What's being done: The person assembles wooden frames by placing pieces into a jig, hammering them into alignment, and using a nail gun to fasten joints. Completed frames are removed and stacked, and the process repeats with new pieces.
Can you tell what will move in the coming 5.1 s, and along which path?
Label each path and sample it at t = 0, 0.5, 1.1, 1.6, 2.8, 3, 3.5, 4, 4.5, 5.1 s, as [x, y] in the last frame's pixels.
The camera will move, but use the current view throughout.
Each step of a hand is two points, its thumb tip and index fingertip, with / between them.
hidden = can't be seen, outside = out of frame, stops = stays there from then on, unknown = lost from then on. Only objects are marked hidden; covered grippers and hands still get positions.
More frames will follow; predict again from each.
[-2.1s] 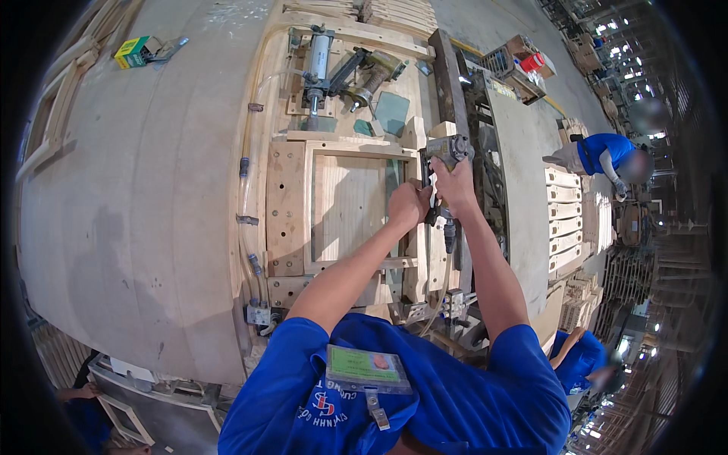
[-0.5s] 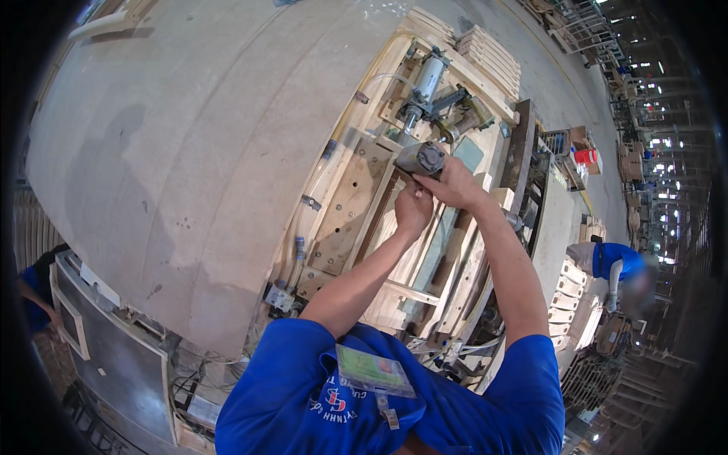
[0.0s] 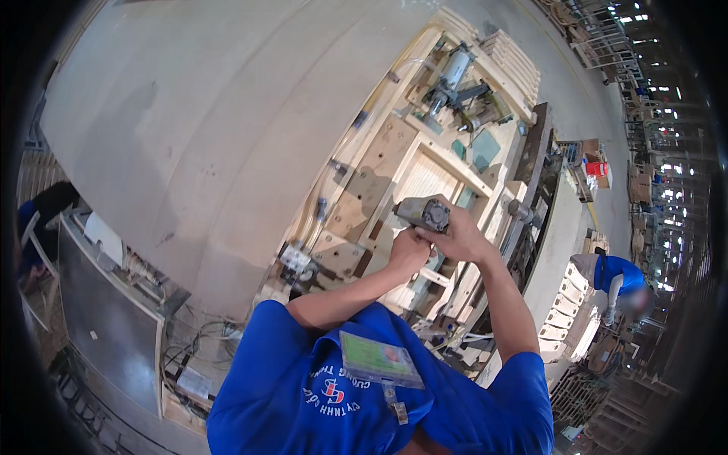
pneumatic nail gun: [425, 216] [398, 235] [395, 238] [531, 296] [526, 324] stops
wooden frame: [427, 210] [427, 210] [427, 210] [427, 210] [424, 211] [432, 212] [457, 154] [221, 159] [208, 150] [96, 95]
left hand: [427, 235]/[432, 239] [406, 259]/[417, 257] [406, 260]/[415, 263] [326, 237]/[327, 235] [406, 268]/[408, 253] [415, 272]/[416, 256] [441, 171]/[427, 148] [137, 180]/[158, 187] [211, 136]/[201, 132] [118, 108]/[107, 103]
right hand: [421, 231]/[423, 206] [395, 256]/[392, 230] [394, 260]/[395, 237] [519, 304]/[528, 292] [449, 343]/[446, 338] [470, 341]/[468, 336] [486, 328]/[481, 324] [464, 300]/[461, 295] [448, 306]/[448, 300] [427, 316]/[428, 310]

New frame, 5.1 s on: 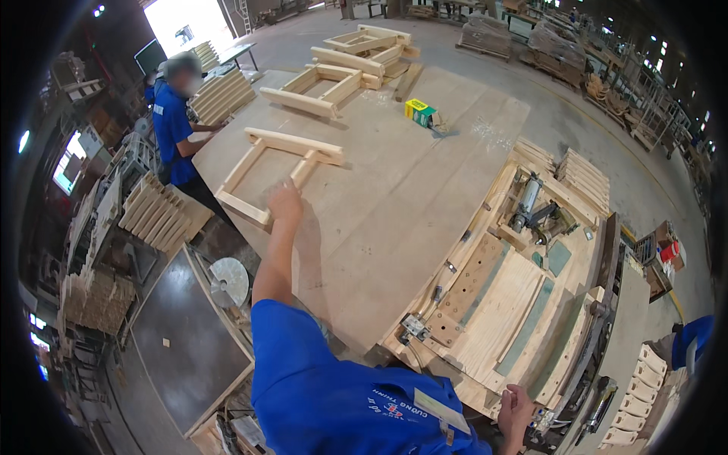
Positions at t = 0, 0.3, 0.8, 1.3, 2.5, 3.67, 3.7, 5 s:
wooden frame: [273, 173] [260, 150] stops
wooden frame: hidden hidden outside outside [553, 341] [531, 313] stops
left hand: [301, 190]/[291, 182] [355, 214]/[346, 203] [456, 316]/[455, 305] [500, 403]/[503, 396] [505, 379]/[516, 363] [479, 347]/[483, 336] [474, 342]/[479, 331] [506, 334]/[501, 329]
right hand: [506, 393]/[508, 389] [489, 406]/[493, 401] outside outside [580, 347]/[591, 348] [486, 355]/[494, 352] [486, 355]/[494, 352] [563, 353]/[578, 347]

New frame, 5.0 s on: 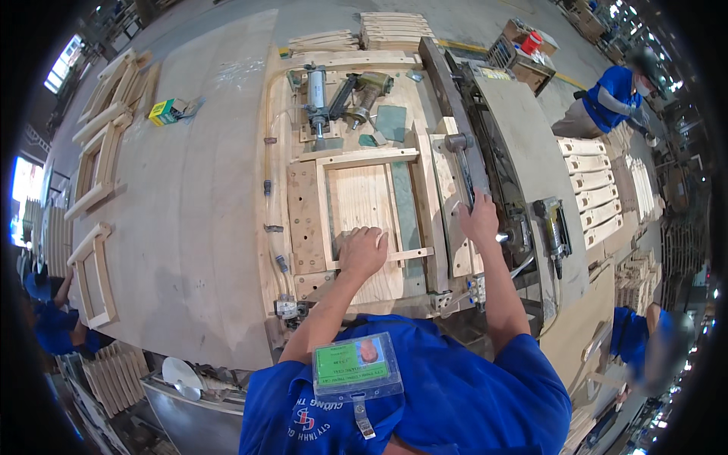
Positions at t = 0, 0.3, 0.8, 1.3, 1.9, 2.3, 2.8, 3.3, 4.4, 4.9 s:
pneumatic nail gun: [552, 227] [552, 227] [552, 227] [552, 227] [552, 227] [552, 227] [552, 227] [552, 227] [548, 217] [484, 272]
dark mallet: [464, 167] [463, 164] [594, 87] [445, 79] [551, 242] [498, 258] [427, 136] [338, 179] [474, 171] [474, 171]
left hand: [384, 236]/[377, 233] [387, 235]/[381, 231] [383, 236]/[377, 233] [383, 237]/[375, 234] [385, 237]/[379, 234] [386, 236]/[380, 235] [384, 238]/[378, 237] [382, 242]/[373, 238] [384, 240]/[378, 238] [441, 286]/[436, 291]
right hand: [464, 205]/[476, 188] [463, 185]/[469, 179] [526, 125]/[506, 122] [433, 136]/[426, 152] [499, 265]/[483, 275] [469, 290]/[462, 301] [430, 197]/[424, 218] [374, 204]/[381, 212] [548, 226]/[559, 208] [477, 275]/[479, 276]

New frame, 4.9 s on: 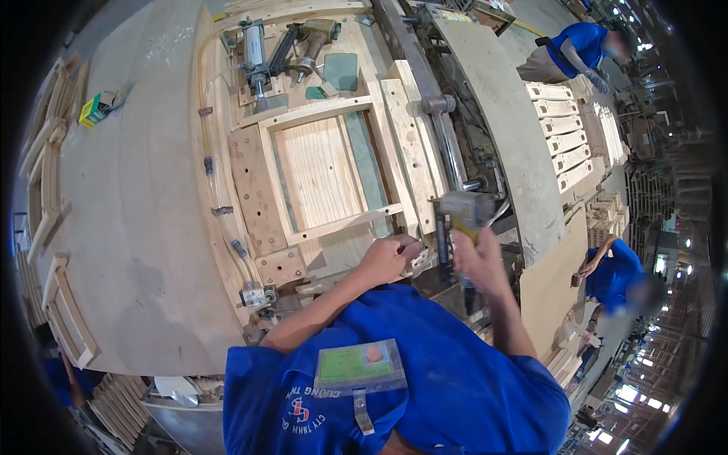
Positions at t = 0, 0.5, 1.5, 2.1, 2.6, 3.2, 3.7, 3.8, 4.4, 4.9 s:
pneumatic nail gun: [464, 227] [426, 223] [390, 93] [381, 86] [293, 116] [262, 113] [261, 112] [260, 113] [291, 233] [284, 242]
left hand: [417, 244]/[412, 251] [419, 237]/[411, 254] [397, 133]/[395, 144] [398, 129]/[396, 137] [340, 136]/[341, 147] [320, 121]/[325, 129] [321, 113]/[328, 117] [320, 117]/[328, 120] [349, 217]/[363, 219] [348, 216]/[358, 213]
right hand: [457, 232]/[458, 231] [421, 230]/[426, 219] [390, 99]/[395, 103] [385, 97]/[394, 100] [310, 124]/[325, 114] [290, 122]/[296, 106] [295, 119]/[289, 105] [293, 121]/[292, 103] [335, 232]/[314, 216] [329, 234]/[314, 217]

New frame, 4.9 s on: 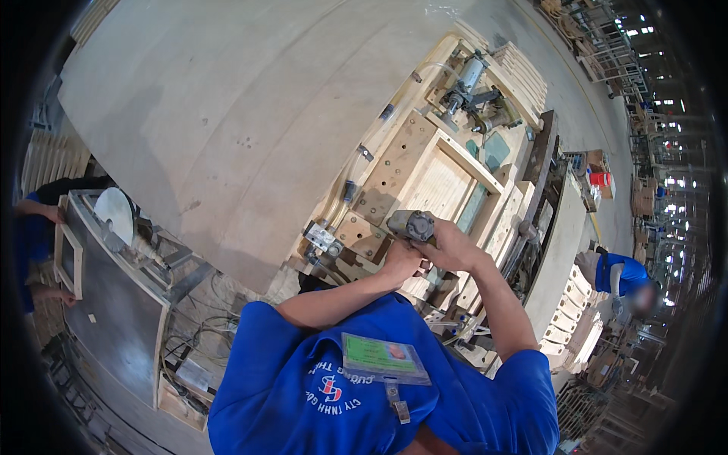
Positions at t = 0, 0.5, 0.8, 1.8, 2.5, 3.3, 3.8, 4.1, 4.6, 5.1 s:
pneumatic nail gun: [414, 227] [534, 301] [538, 321] [531, 332] stops
wooden frame: [444, 202] [444, 202] [444, 202] [438, 196] [438, 200] [480, 207] [373, 133] [240, 134] [111, 71] hidden
left hand: [426, 246]/[431, 250] [350, 221]/[349, 215] [379, 257]/[376, 243] [421, 259]/[424, 245] [422, 260]/[426, 248] [456, 267]/[462, 254] [408, 229]/[401, 211] [302, 187]/[286, 168] [166, 73]/[151, 57] [419, 192]/[421, 177]
right hand: [418, 248]/[414, 226] [522, 312]/[533, 298] [531, 327]/[546, 320] [462, 333]/[462, 327] [481, 334]/[477, 330] [484, 244]/[499, 227] [518, 256]/[519, 236] [502, 268]/[502, 250] [471, 285]/[476, 269] [438, 356]/[449, 341]

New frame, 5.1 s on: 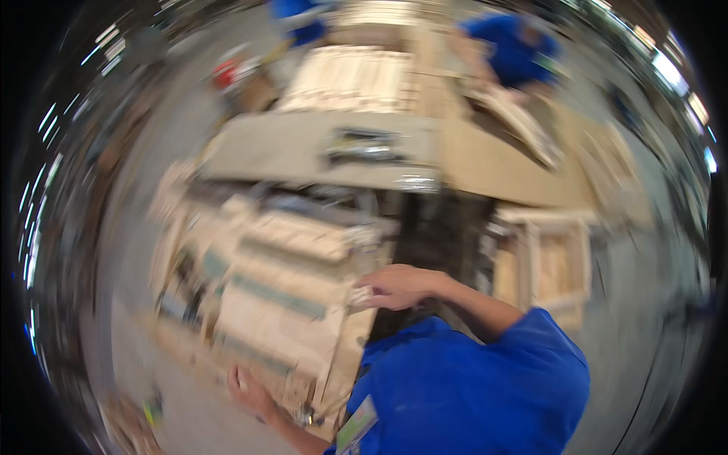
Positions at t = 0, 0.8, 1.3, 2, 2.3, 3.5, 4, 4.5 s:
wooden frame: [552, 256] [547, 243] [491, 172] [232, 318] [235, 318] [238, 312] [248, 309] [241, 311]
left hand: [241, 365]/[234, 361] [349, 250]/[346, 246] [318, 286]/[316, 278] [299, 323]/[290, 324] [296, 330]/[287, 332] [270, 353]/[262, 351] [280, 307]/[278, 309] [278, 309]/[279, 310]
right hand: [373, 301]/[362, 281] [542, 222]/[535, 213] [493, 138]/[498, 123] [248, 244]/[268, 227] [248, 268]/[263, 252] [302, 323]/[289, 315] [332, 223]/[326, 197] [332, 216]/[326, 192]

